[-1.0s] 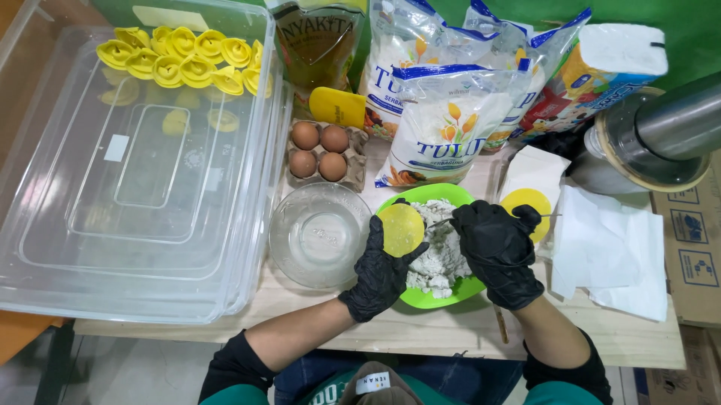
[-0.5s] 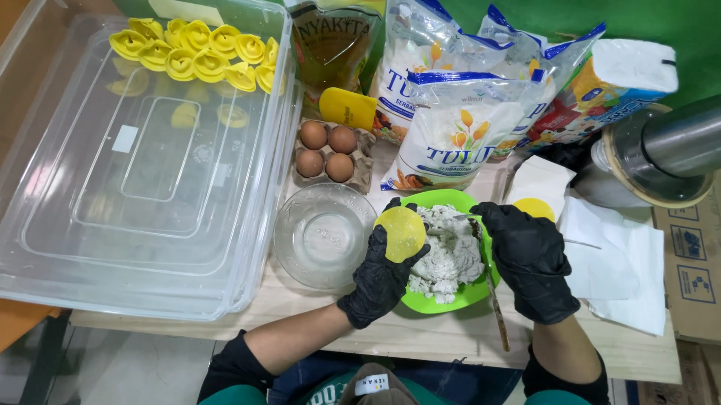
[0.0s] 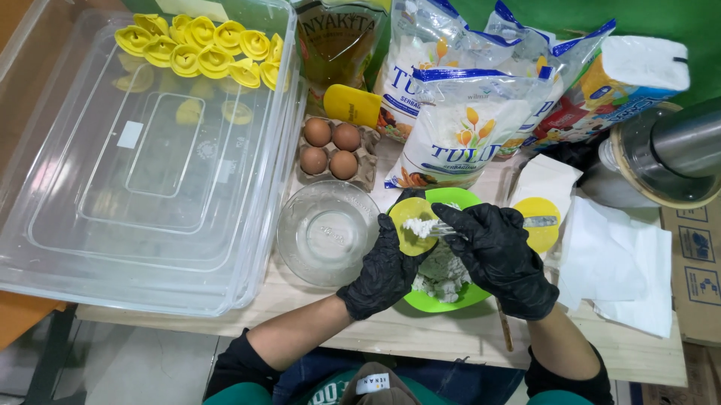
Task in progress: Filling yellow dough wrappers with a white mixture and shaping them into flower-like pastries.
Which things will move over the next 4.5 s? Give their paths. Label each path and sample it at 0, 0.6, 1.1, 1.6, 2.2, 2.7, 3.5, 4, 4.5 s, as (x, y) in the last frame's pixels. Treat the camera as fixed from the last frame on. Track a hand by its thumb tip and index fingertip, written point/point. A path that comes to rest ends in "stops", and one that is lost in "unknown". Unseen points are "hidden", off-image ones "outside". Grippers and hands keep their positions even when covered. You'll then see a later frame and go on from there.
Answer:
round yellow dough wrapper: (412, 225) (416, 229) (415, 230) (413, 228) (407, 226) (409, 232) (400, 227) (416, 245) (411, 241)
metal fork: (487, 225) (485, 247) (485, 251) (484, 252) (484, 253) (481, 253) (495, 249) (519, 219) (500, 219)
left hand: (384, 209)/(410, 199) (388, 206)/(409, 195) (388, 209)/(404, 193) (395, 209)/(404, 189) (396, 209)/(398, 191) (405, 216)/(409, 194) (402, 219)/(395, 194) (413, 247)/(408, 215) (387, 227)/(396, 206)
right hand: (452, 234)/(443, 210) (442, 246)/(435, 224) (438, 249)/(428, 231) (439, 250)/(422, 227) (444, 245)/(422, 212) (431, 252)/(421, 227) (454, 246)/(447, 217) (466, 240)/(465, 222) (441, 246)/(444, 229)

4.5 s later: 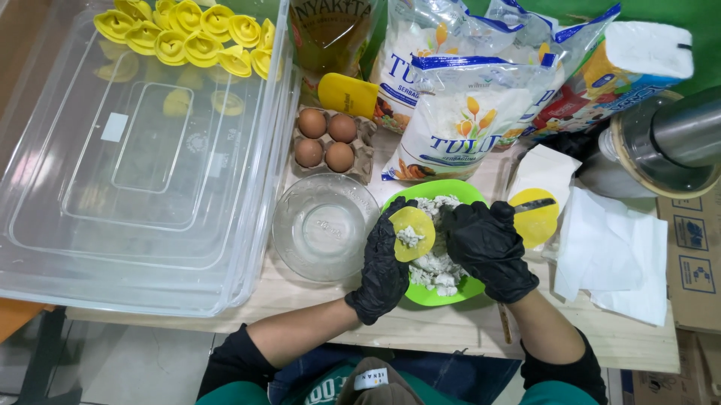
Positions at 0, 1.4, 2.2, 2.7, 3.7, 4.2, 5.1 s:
metal fork: (501, 211) (504, 213) (497, 217) (511, 233) stops
left hand: (387, 220)/(396, 199) (411, 229)/(409, 197) (416, 222)/(408, 193) (403, 212)/(395, 184) (425, 228)/(412, 192) (422, 224)/(411, 192) (427, 226)/(424, 198)
right hand: (441, 239)/(444, 222) (432, 220)/(451, 212) (438, 216)/(454, 214) (472, 218)/(474, 197) (422, 231)/(424, 215) (431, 233)/(427, 206) (432, 231)/(430, 214)

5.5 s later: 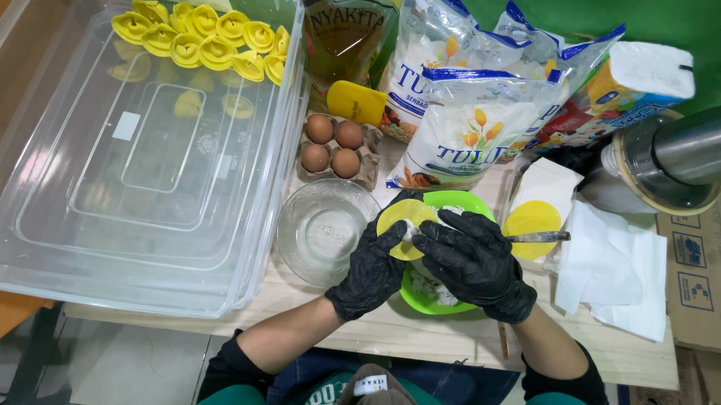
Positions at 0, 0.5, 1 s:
round yellow dough wrapper: (407, 228) (413, 235) (413, 246)
left hand: (409, 212)/(405, 195) (418, 229)/(416, 207) (432, 251)/(419, 213)

